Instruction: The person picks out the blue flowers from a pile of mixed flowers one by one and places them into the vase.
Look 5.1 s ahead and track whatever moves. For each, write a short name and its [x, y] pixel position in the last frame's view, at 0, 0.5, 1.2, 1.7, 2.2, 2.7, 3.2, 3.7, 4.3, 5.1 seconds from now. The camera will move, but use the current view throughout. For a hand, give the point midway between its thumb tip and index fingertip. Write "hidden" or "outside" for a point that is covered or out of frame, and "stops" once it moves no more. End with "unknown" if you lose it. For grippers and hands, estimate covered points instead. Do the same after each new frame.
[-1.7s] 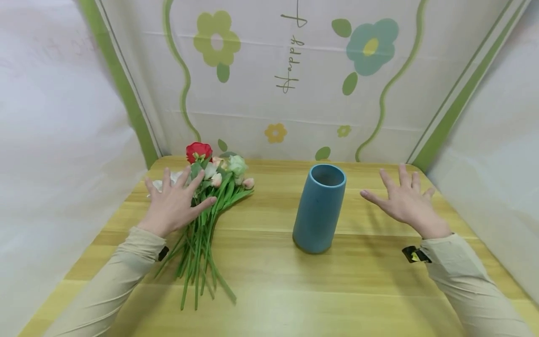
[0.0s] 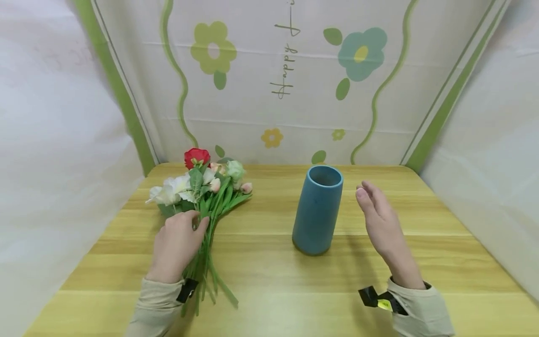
red rose: [199, 181] [199, 181] [198, 184] [195, 177] [187, 171] [211, 169] [245, 181] [276, 198] [288, 217] [286, 222]
left hand: [202, 219] [198, 235] [200, 240] [200, 229] [201, 222] [223, 225] [255, 236] [281, 253] [289, 269] [293, 270]
right hand: [361, 187] [330, 202] [325, 205] stops

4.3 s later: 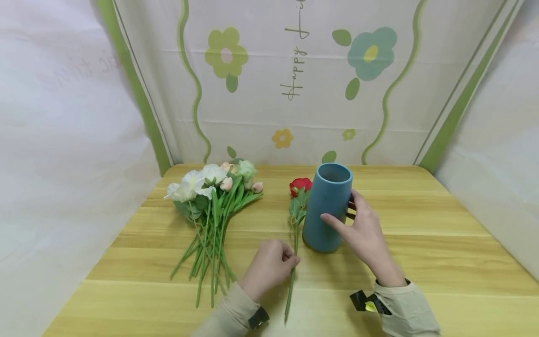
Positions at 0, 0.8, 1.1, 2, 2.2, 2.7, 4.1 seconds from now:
left hand: [299, 265] [302, 266] [298, 258] [234, 218] [206, 210] [191, 217] [194, 226]

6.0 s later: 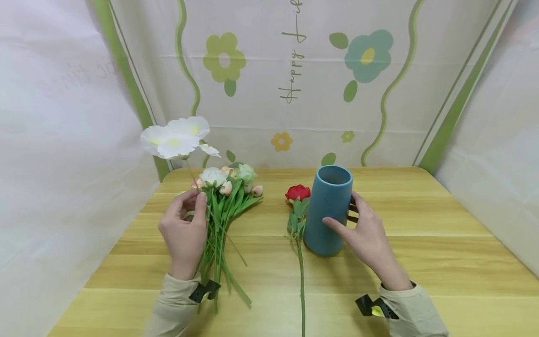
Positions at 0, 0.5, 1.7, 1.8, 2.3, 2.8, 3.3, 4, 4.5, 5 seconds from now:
white orchid sprig: [182, 153] [248, 164] [290, 194] [292, 196] [302, 199] stops
left hand: [199, 193] [250, 208] [290, 229] [291, 228] [303, 235] [305, 239] [303, 236] [296, 241] [290, 241] [255, 221]

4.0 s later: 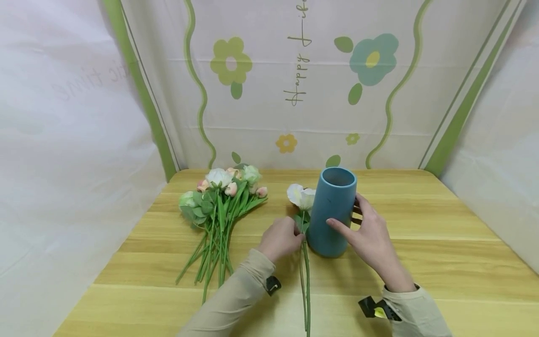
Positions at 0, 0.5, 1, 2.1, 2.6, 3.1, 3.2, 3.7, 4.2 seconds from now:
left hand: [300, 242] [294, 241] [260, 221] [208, 228] [210, 232] [213, 236] [212, 237] [211, 240] [208, 232]

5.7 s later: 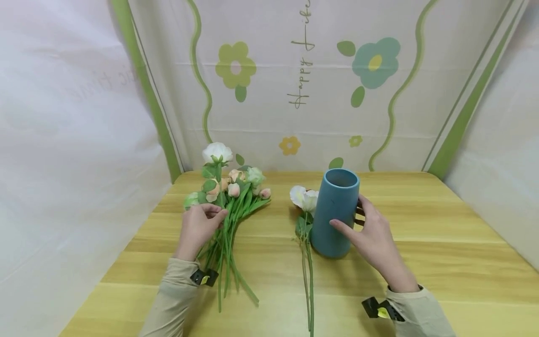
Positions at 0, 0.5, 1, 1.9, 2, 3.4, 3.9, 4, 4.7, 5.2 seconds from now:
white rose: [219, 183] [237, 181] [275, 190] [312, 207] [312, 211] [307, 217] stops
left hand: [224, 214] [242, 217] [279, 230] [315, 250] [315, 253] [309, 256] [284, 234] [273, 230] [220, 232] [223, 247]

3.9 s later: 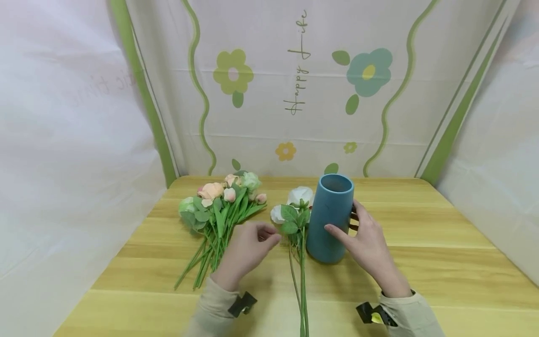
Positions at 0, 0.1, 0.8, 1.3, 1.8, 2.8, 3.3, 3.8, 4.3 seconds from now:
pink tulip: [228, 199] [228, 199] [228, 199] [228, 199] [228, 199] [228, 199] [228, 199] [228, 201] [217, 197]
left hand: [280, 238] [268, 234] [216, 237] [219, 251] [216, 256] [215, 256] [215, 256] [213, 256] [210, 249]

